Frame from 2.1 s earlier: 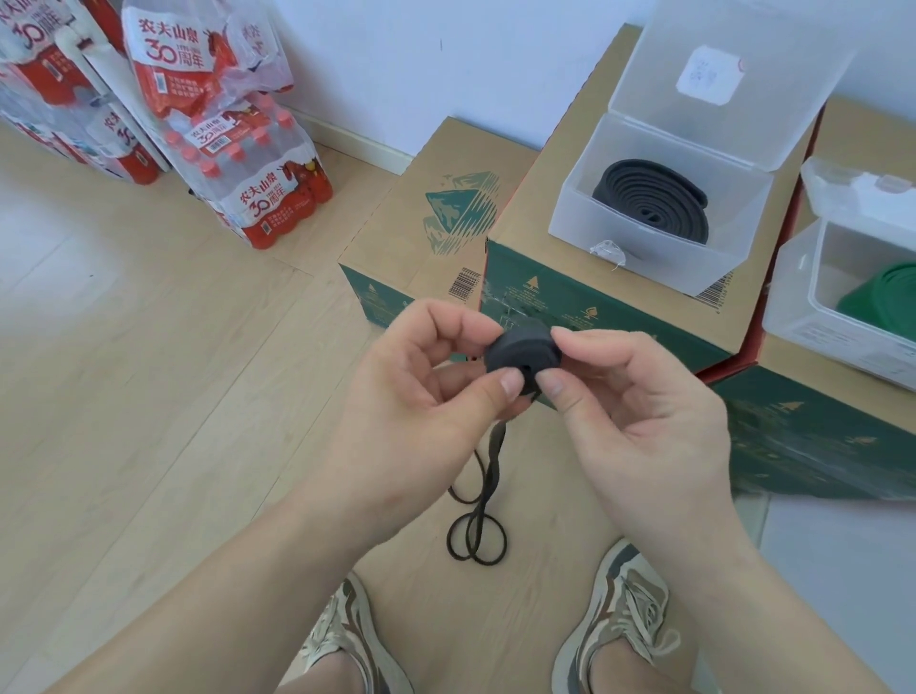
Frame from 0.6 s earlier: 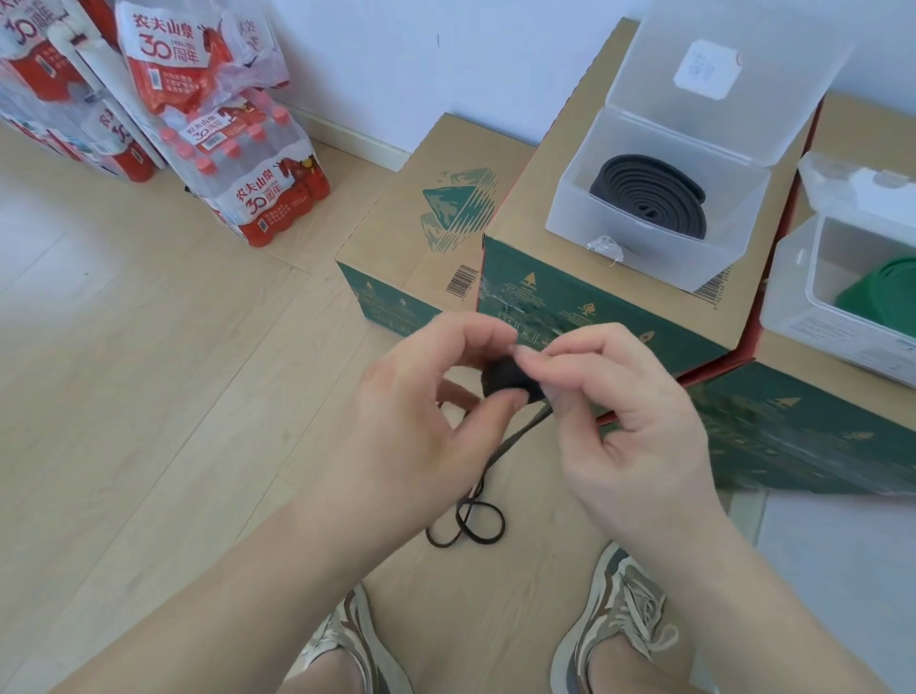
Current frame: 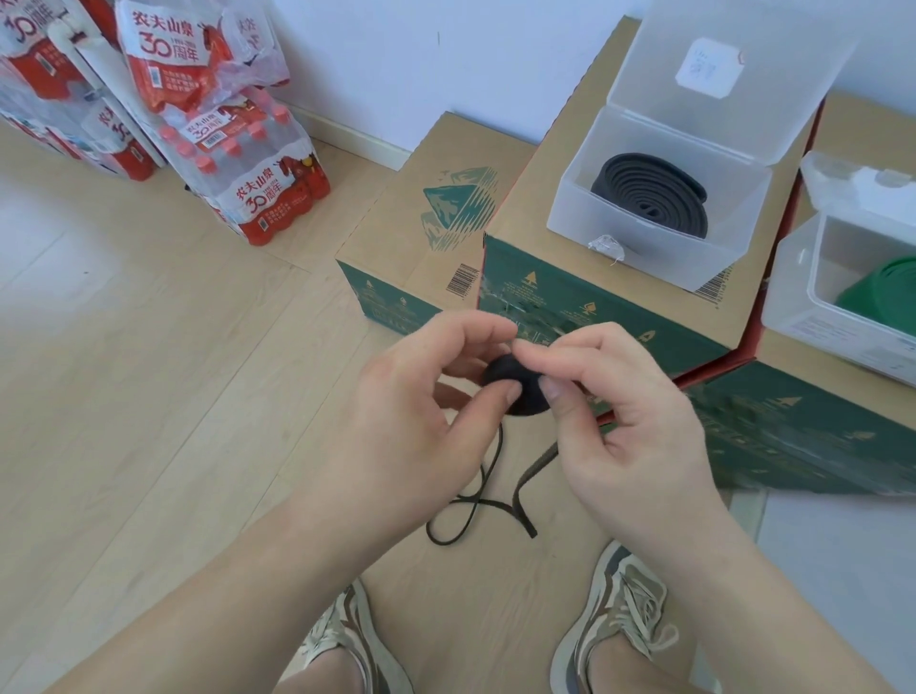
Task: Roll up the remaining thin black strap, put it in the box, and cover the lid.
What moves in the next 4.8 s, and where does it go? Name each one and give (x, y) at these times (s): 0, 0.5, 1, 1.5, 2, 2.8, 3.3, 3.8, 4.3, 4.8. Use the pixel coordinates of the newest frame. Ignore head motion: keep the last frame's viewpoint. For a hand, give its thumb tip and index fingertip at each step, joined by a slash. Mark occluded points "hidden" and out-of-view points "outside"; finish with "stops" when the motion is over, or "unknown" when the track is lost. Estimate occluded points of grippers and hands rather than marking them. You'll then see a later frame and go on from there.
thin black strap: (515, 385) (515, 375) (521, 360) (511, 351) (521, 356) (514, 367) (510, 387) (503, 392) (510, 380) (513, 367)
left hand: (506, 386)/(519, 333) (499, 389)/(520, 337) (491, 374)/(502, 317) (489, 372)/(492, 333) (488, 368)/(498, 315) (497, 366)/(499, 311) (490, 385)/(518, 339) (494, 391)/(522, 352) (501, 396)/(513, 350) (485, 385)/(500, 339)
right hand: (552, 377)/(521, 351) (558, 380)/(530, 352) (556, 376)/(552, 333) (554, 373)/(558, 325) (554, 372)/(578, 322) (551, 373)/(552, 327) (548, 379)/(529, 361) (539, 388)/(526, 363) (561, 380)/(532, 367) (569, 377)/(544, 348)

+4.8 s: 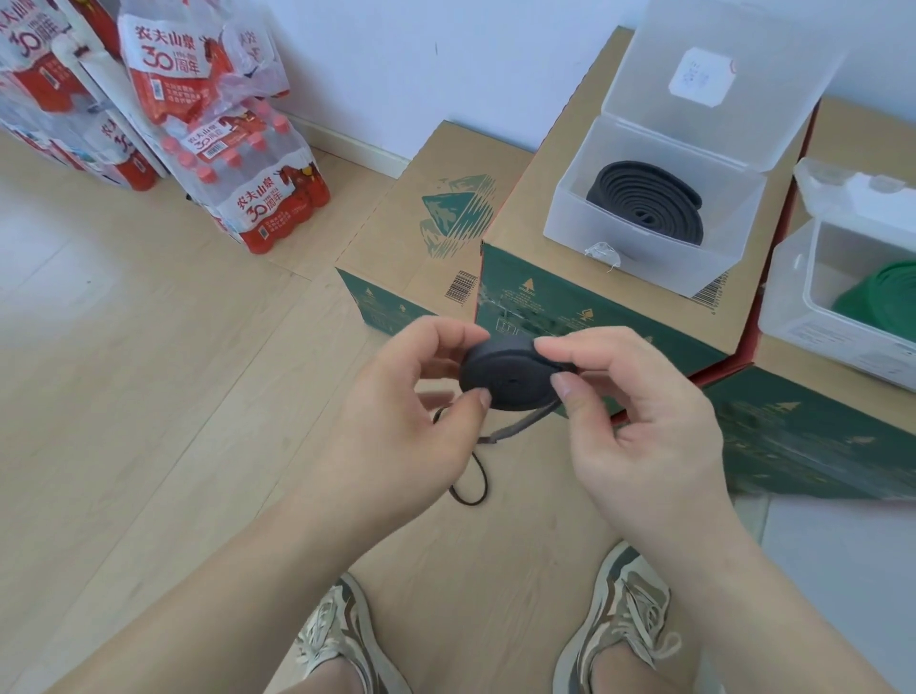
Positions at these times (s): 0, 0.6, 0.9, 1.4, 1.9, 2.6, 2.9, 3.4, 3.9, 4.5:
thin black strap: (510, 373) (509, 378) (514, 372) (512, 385) (514, 385) (503, 359) (534, 382) (605, 420) (589, 389) (544, 397)
left hand: (481, 392)/(496, 346) (489, 386)/(489, 350) (479, 377)/(492, 325) (479, 385)/(503, 331) (478, 380)/(503, 327) (469, 364)/(479, 314) (512, 386)/(537, 334) (564, 420)/(597, 355) (542, 395)/(561, 351) (506, 398)/(504, 360)
right hand: (565, 383)/(539, 355) (568, 388)/(532, 358) (553, 387)/(555, 336) (546, 388)/(551, 341) (551, 389)/(538, 346) (551, 383)/(566, 337) (590, 380)/(555, 376) (673, 421)/(630, 369) (649, 400)/(653, 355) (606, 400)/(602, 369)

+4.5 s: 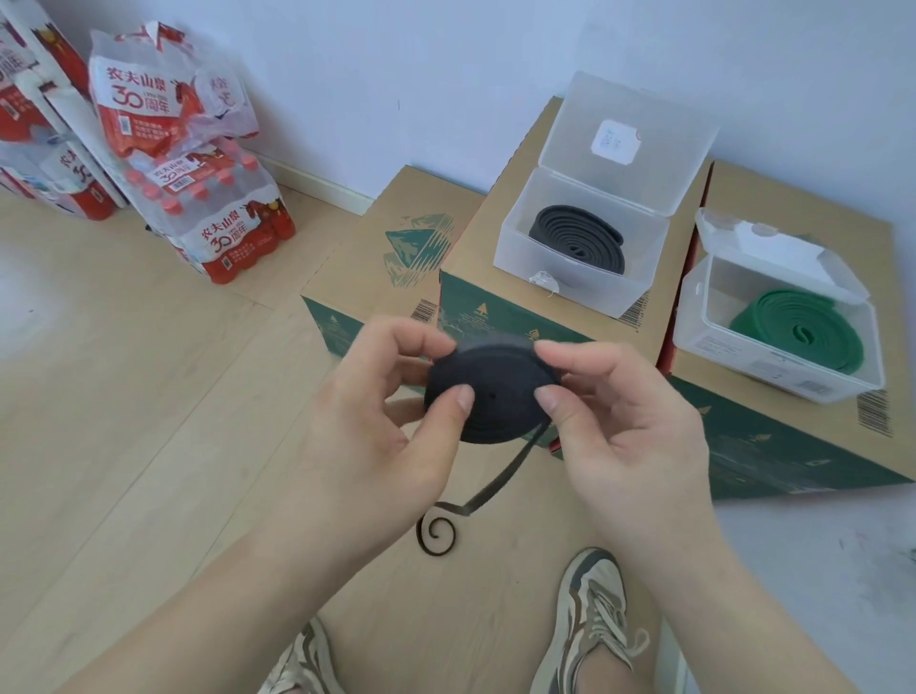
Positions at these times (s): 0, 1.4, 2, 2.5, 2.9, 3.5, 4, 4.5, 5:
thin black strap: (491, 391) (476, 427) (477, 421) (476, 420) (484, 431) (481, 430) (473, 442) (476, 432) (487, 433)
left hand: (459, 393)/(457, 358) (470, 402)/(484, 373) (457, 405)/(477, 335) (455, 394)/(478, 351) (460, 413)/(488, 371) (457, 408)/(480, 369) (470, 420)/(482, 371) (470, 423)/(479, 381) (471, 421)/(481, 370)
right hand: (543, 395)/(535, 364) (515, 411)/(499, 394) (517, 407)/(518, 362) (521, 408)/(511, 382) (534, 404)/(508, 389) (522, 403)/(514, 370) (529, 406)/(500, 386) stops

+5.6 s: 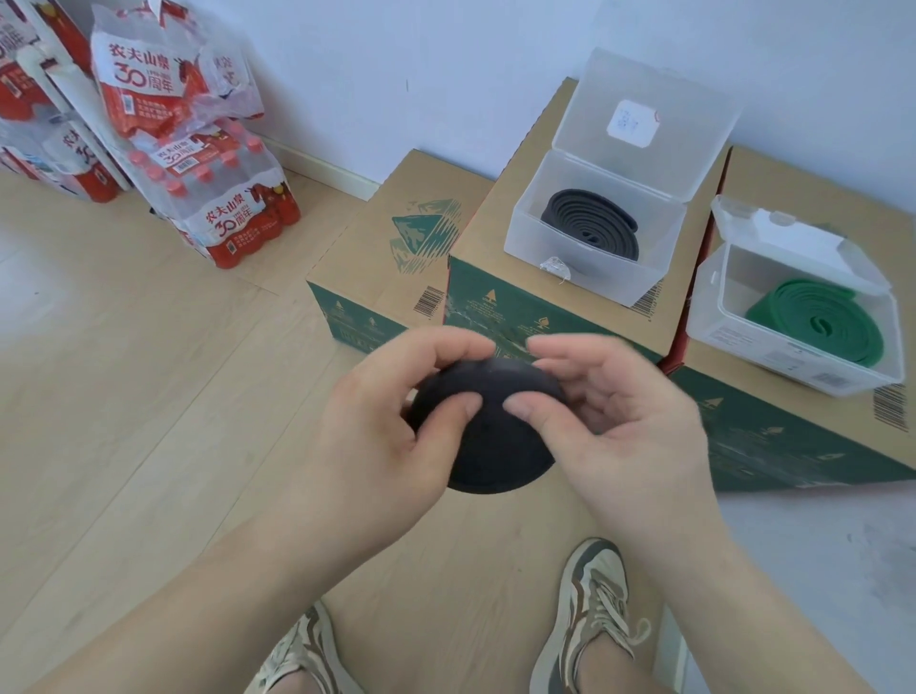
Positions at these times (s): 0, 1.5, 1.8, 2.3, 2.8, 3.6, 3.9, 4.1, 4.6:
thin black strap: (490, 425) (615, 351) (640, 224) (618, 185) (621, 194) (613, 206) (618, 210) (609, 217) (614, 219)
left hand: (464, 395)/(488, 347) (573, 318)/(581, 274) (600, 189)/(595, 163) (598, 226)/(601, 167) (597, 248)/(621, 143) (619, 205)/(611, 190) (598, 205)/(604, 178) (596, 189)/(603, 180) (598, 219)/(612, 191)
right hand: (519, 398)/(531, 350) (650, 342)/(679, 324) (681, 215)/(699, 203) (649, 175)/(661, 170) (650, 193)/(632, 163) (639, 168)/(639, 198) (637, 160)/(633, 194) (634, 170)/(627, 196) (630, 179)/(631, 215)

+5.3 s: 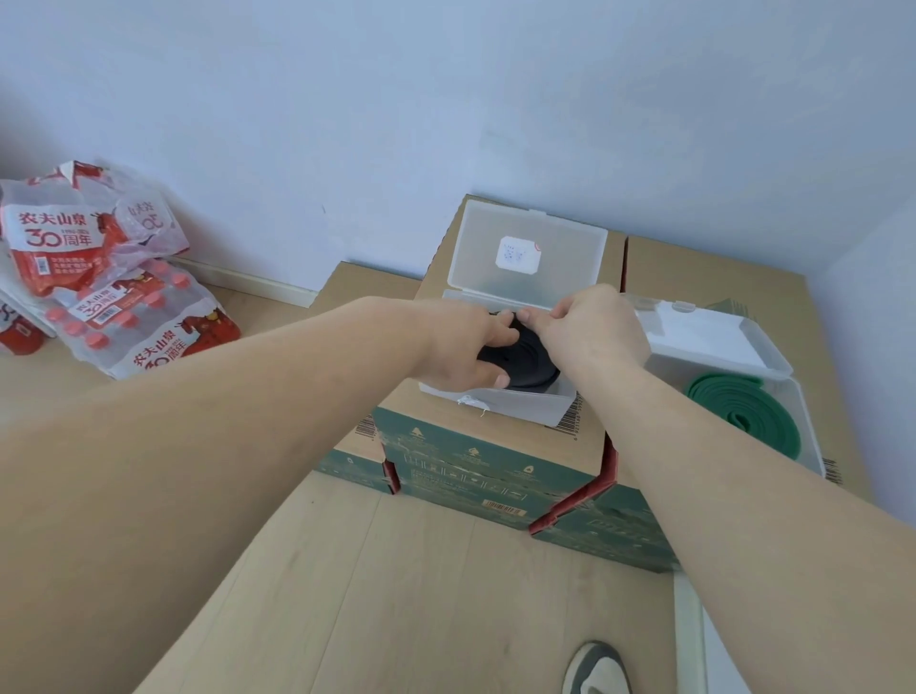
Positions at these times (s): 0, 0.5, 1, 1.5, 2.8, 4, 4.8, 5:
thin black strap: (518, 355) (521, 354) (506, 335) stops
translucent plastic box with clear labeled lid: (507, 365) (507, 365) (506, 349) (494, 359) (503, 376) (504, 360) (481, 358) (481, 357)
left hand: (507, 372)/(518, 325) (489, 355)/(516, 325) (437, 313)/(448, 308) (447, 390)/(451, 336) (450, 342)/(449, 322) (488, 385)/(488, 356) (445, 377)/(430, 359) (441, 385)/(426, 358)
right hand: (524, 308)/(552, 335) (573, 287)/(587, 301) (547, 276)/(595, 236) (490, 405)/(537, 358) (524, 351)/(521, 318) (543, 412)/(539, 356) (486, 388)/(482, 324) (488, 390)/(482, 319)

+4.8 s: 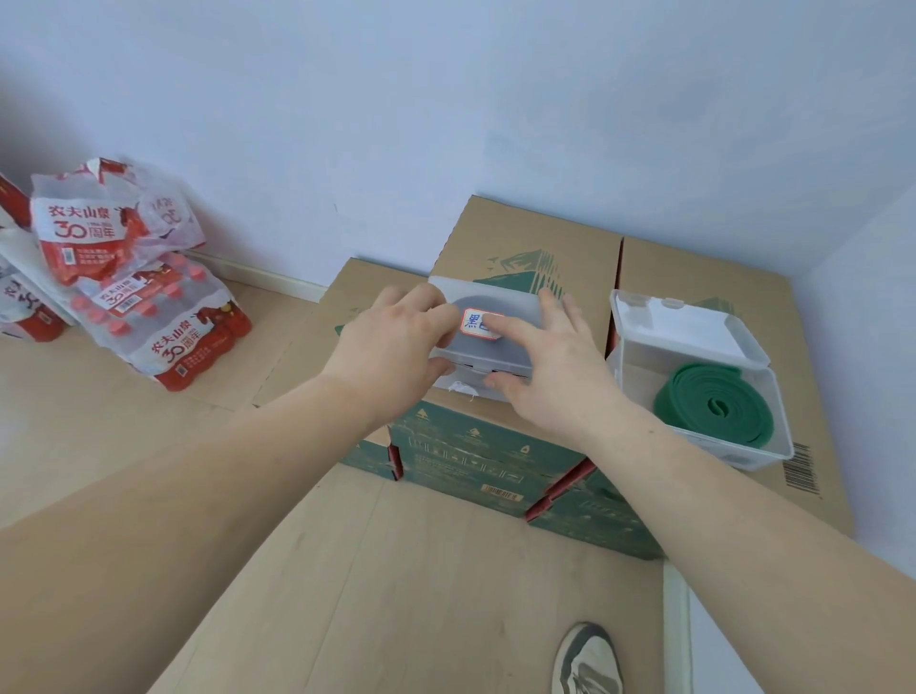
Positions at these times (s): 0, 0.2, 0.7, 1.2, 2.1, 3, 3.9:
translucent plastic box with clear labeled lid: (484, 341) (484, 340) (492, 333) (493, 325) (497, 330) (506, 307) (506, 307)
plastic box with white lid and green band: (701, 399) (701, 399) (701, 399) (701, 399) (701, 399) (712, 402) (665, 370)
left hand: (451, 358)/(438, 341) (447, 365)/(434, 340) (468, 321)/(461, 288) (466, 310)/(453, 288) (453, 367)/(478, 363) (611, 336)/(631, 319) (597, 412)/(616, 364)
right hand: (488, 369)/(485, 311) (490, 371)/(486, 307) (507, 323)/(499, 288) (515, 307)/(501, 278) (559, 372)/(534, 333) (766, 322)/(815, 285) (684, 390)/(721, 358)

